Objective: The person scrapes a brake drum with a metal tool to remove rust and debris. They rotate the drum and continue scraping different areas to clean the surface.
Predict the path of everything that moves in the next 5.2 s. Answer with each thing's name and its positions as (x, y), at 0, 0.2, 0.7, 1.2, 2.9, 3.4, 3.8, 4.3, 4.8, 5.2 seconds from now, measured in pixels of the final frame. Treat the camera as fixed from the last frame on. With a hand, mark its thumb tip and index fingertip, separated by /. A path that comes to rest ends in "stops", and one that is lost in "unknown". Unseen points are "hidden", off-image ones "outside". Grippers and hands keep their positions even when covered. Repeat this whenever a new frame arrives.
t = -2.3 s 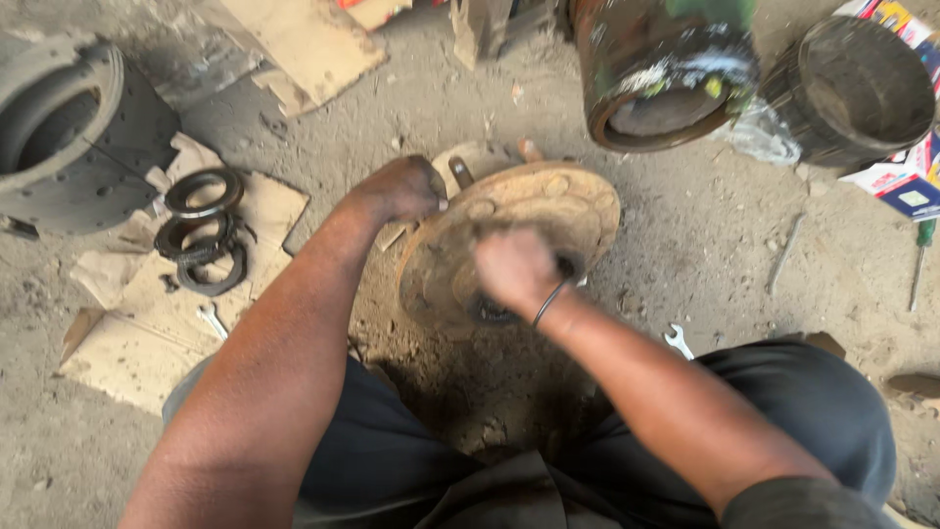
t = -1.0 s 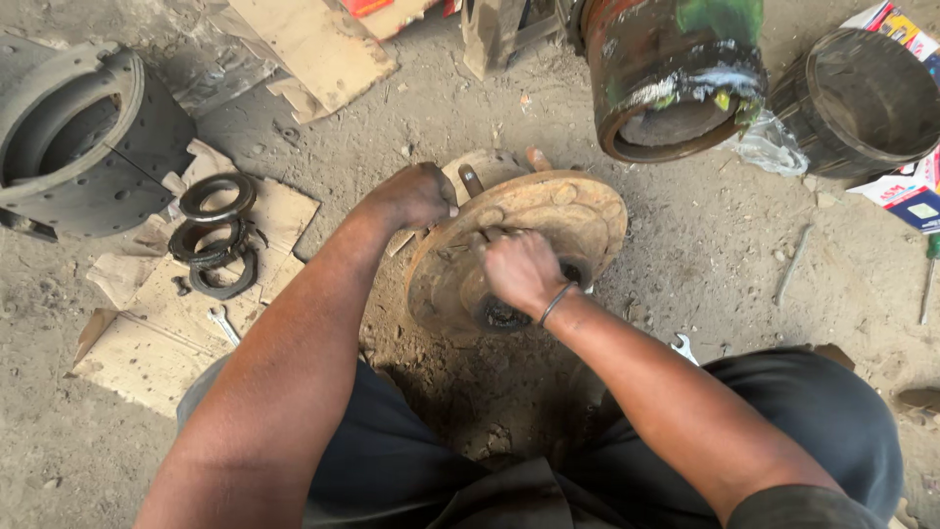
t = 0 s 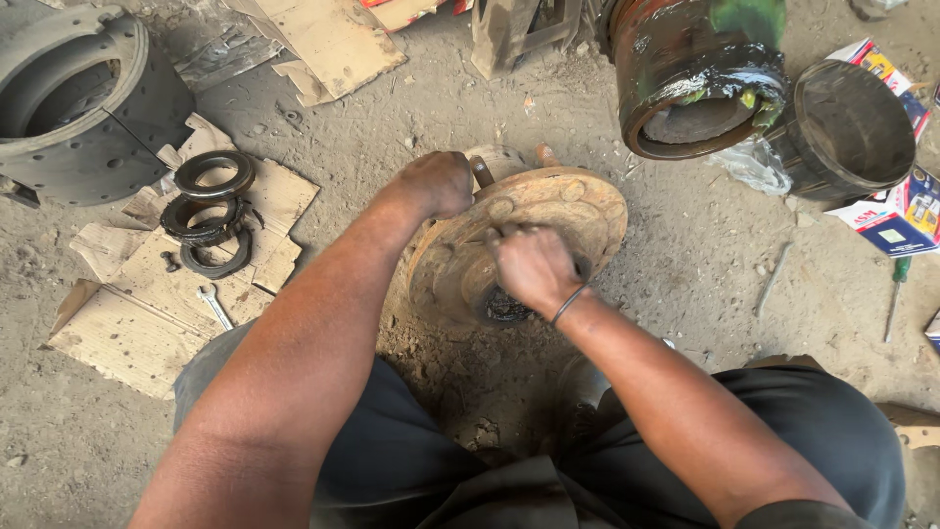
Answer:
flat metal scraper: (489, 235) (482, 242) hidden hidden hidden hidden hidden hidden (538, 213) (529, 211)
left hand: (457, 194)/(455, 181) (475, 206)/(453, 196) (455, 205)/(433, 215) (507, 174)/(490, 184) (431, 150)/(418, 169) (453, 131)/(436, 131) (421, 183)/(404, 193) (427, 188)/(409, 192) (457, 191)/(452, 190) (442, 205)/(431, 211)
right hand: (508, 236)/(492, 230) (506, 246)/(471, 233) (590, 135)/(596, 137) (591, 119)/(605, 114) (663, 205)/(659, 201) (633, 200)/(633, 210) (628, 170)/(629, 161) (613, 166)/(621, 173) (558, 218)/(544, 211) (543, 219)/(543, 221)

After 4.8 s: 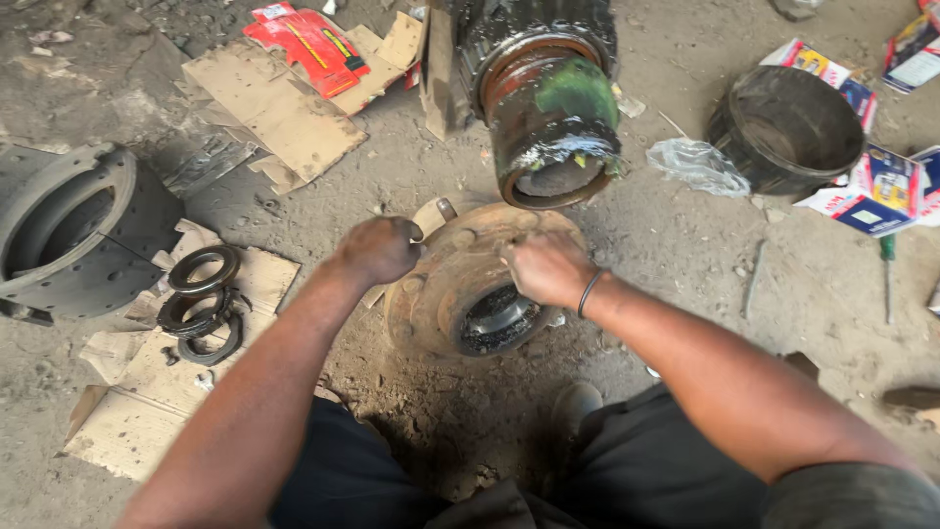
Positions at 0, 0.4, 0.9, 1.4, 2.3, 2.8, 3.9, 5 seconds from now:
flat metal scraper: (498, 257) (490, 257) (493, 253) (469, 260) (488, 257) (486, 260) (463, 268) (484, 253)
left hand: (421, 249)/(419, 248) (411, 264)/(404, 270) (413, 268)/(403, 272) (413, 266)/(402, 273) (418, 262)/(394, 272) (418, 264)/(398, 271) stops
right hand: (516, 260)/(504, 254) (505, 262)/(506, 263) (505, 254)/(518, 264) (498, 264)/(497, 268) (501, 265)/(511, 271) (497, 261)/(506, 267) (483, 273)/(488, 274) (507, 265)/(502, 256)

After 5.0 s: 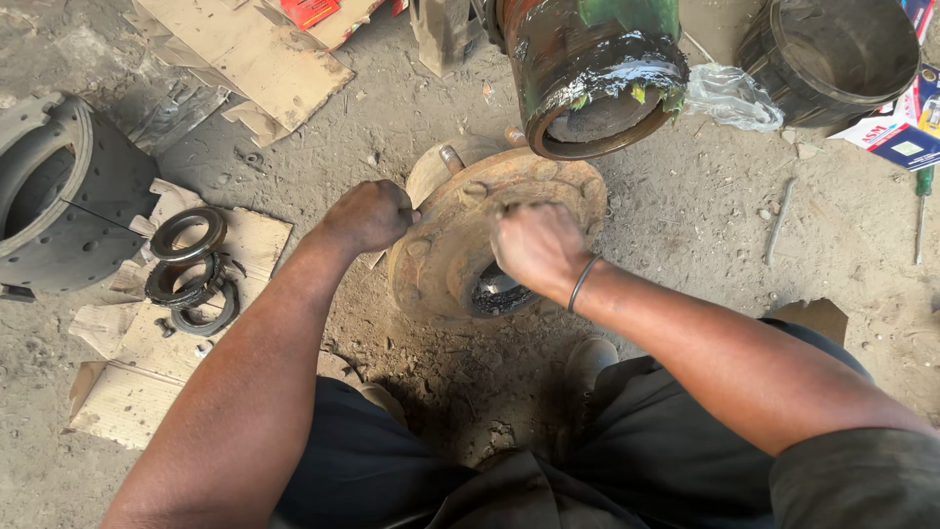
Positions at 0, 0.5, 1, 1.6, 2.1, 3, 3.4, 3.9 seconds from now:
flat metal scraper: (492, 207) (475, 215) (475, 218) (477, 217) (510, 194) (496, 222) (501, 211) (500, 212)
right hand: (518, 219)/(511, 209) (505, 231)/(504, 226) (504, 257)/(505, 253) (512, 237)/(498, 216) (535, 207)/(529, 205) (517, 225)/(516, 227) (515, 215)/(523, 213) (511, 216)/(521, 214)

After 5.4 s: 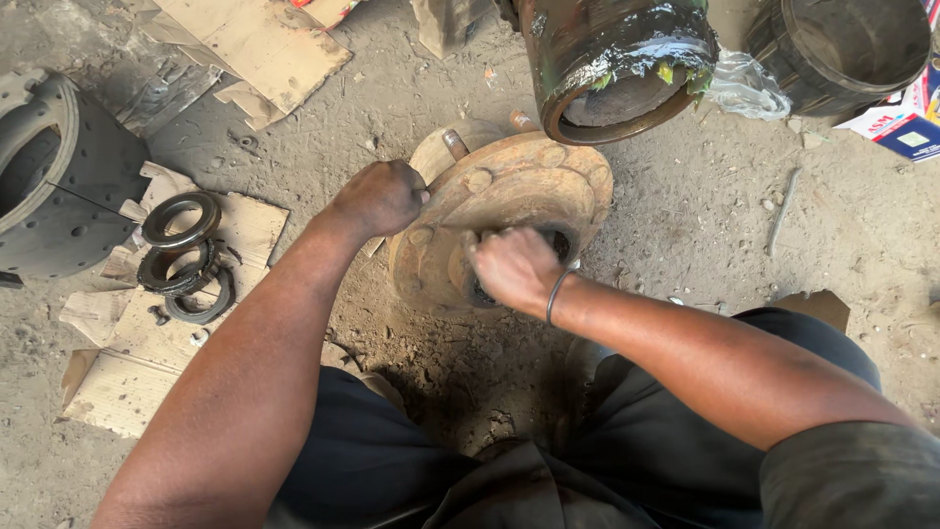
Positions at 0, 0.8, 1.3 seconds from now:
flat metal scraper: (464, 232) (462, 230) (502, 171)
right hand: (504, 242)/(478, 217) (501, 229)/(479, 222) (537, 168)/(526, 161)

